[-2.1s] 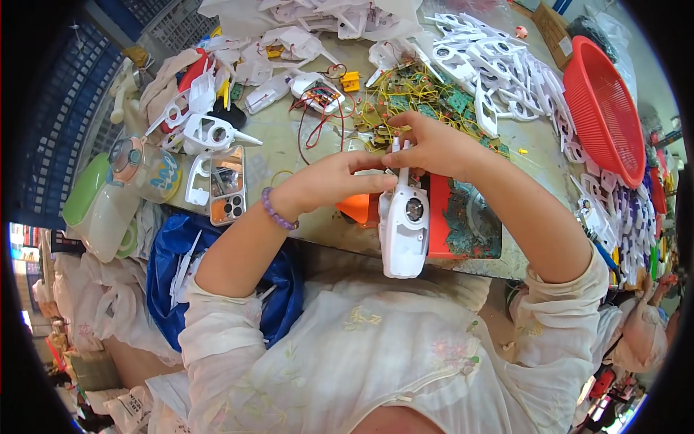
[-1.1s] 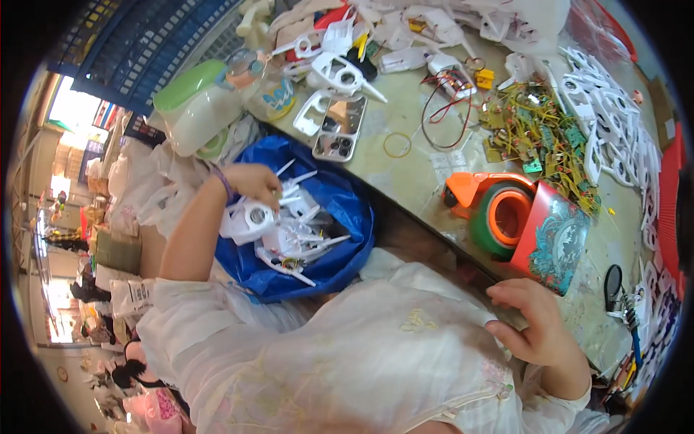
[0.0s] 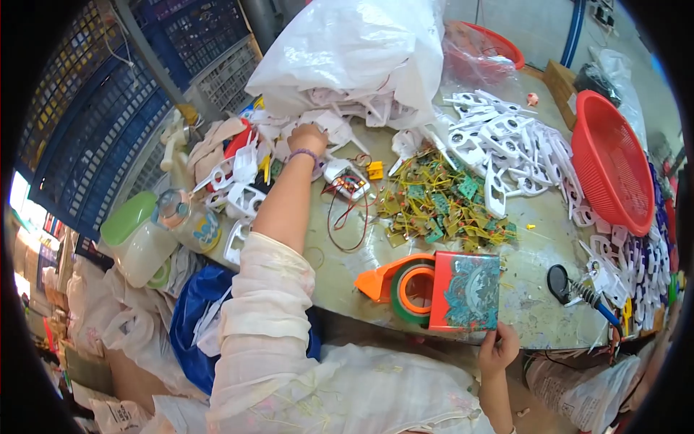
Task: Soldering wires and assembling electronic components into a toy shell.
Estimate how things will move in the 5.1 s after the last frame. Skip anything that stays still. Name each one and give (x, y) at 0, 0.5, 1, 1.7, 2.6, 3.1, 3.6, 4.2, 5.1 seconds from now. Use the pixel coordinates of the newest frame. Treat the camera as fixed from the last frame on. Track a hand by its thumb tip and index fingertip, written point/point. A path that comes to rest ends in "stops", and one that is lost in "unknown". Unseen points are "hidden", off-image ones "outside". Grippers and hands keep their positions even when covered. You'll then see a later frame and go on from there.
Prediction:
white toy back shell with wires: (329, 127) (362, 172) (433, 286) (419, 319) (418, 301) (417, 289) stops
white toy front shell with speaker: (494, 195) (494, 195) (494, 195) (494, 195) (498, 192) (510, 211) (512, 241) (520, 247) (520, 247)
green circuit board with yellow wires: hidden hidden hidden hidden hidden hidden hidden (468, 207) (480, 275)
left hand: (326, 135)/(314, 132) (324, 148)/(321, 159) (415, 269)/(408, 268) (418, 280)/(417, 275) (424, 307)/(436, 268) (418, 190)/(421, 181) (469, 194)/(461, 177) (464, 212)/(481, 171) (445, 270)/(462, 266)
right hand: (497, 325)/(500, 320) (501, 331)/(509, 322) (415, 341)/(418, 322) (421, 353)/(416, 343) (499, 203)/(499, 196) (504, 221)/(511, 202) (511, 252)/(521, 234) (512, 254)/(517, 242) (492, 277)/(494, 255)

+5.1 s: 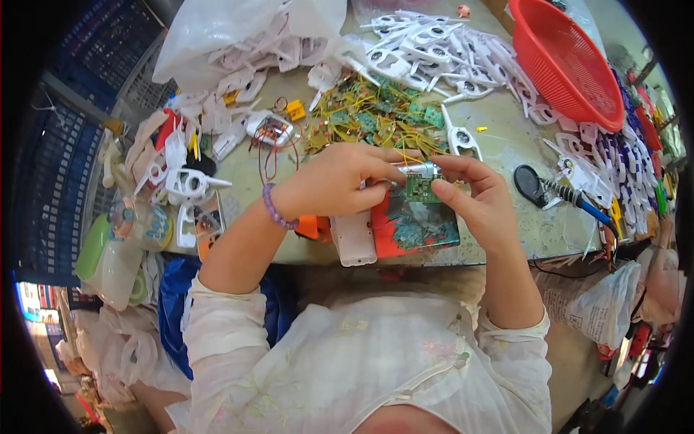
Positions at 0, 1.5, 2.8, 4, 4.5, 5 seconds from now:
green circuit board with yellow wires: (422, 187) (414, 207) (414, 205) (409, 208) stops
blue and black soldering iron: (580, 202) (580, 202) (580, 202) (580, 202) (585, 203) (503, 284)
left hand: (378, 190)/(398, 181) (390, 234)/(389, 225) stops
right hand: (435, 185)/(432, 161) (413, 237)/(415, 228) (421, 212)/(432, 193) (486, 207)/(501, 186) (596, 201)/(595, 197) (526, 331)/(525, 305)

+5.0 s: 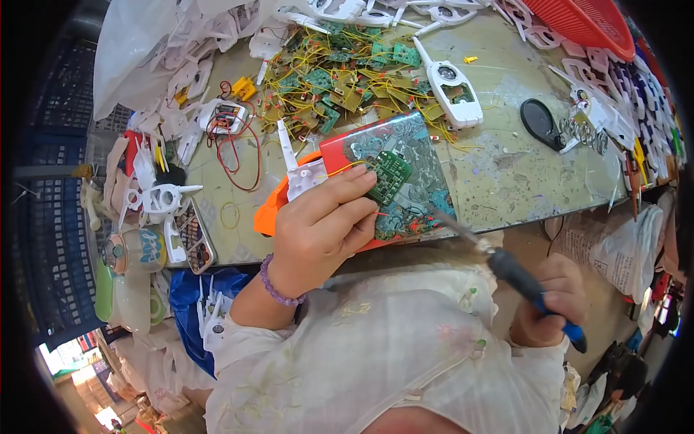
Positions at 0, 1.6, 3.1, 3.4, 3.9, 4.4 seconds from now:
green circuit board with yellow wires: (388, 177) (391, 174) (370, 178) stops
blue and black soldering iron: (518, 278) (469, 283) (388, 128) (388, 123) (425, 125) (489, 261)
left hand: (369, 211)/(366, 203) (372, 215)/(372, 202) (352, 215)/(352, 204) (358, 204)/(354, 192) (359, 204)/(357, 197) (359, 206)/(357, 197)
right hand: (545, 332)/(547, 298) (473, 337)/(485, 311) (395, 188)/(384, 159) (394, 182)/(382, 153) (411, 185)/(410, 130) (514, 301)/(523, 271)

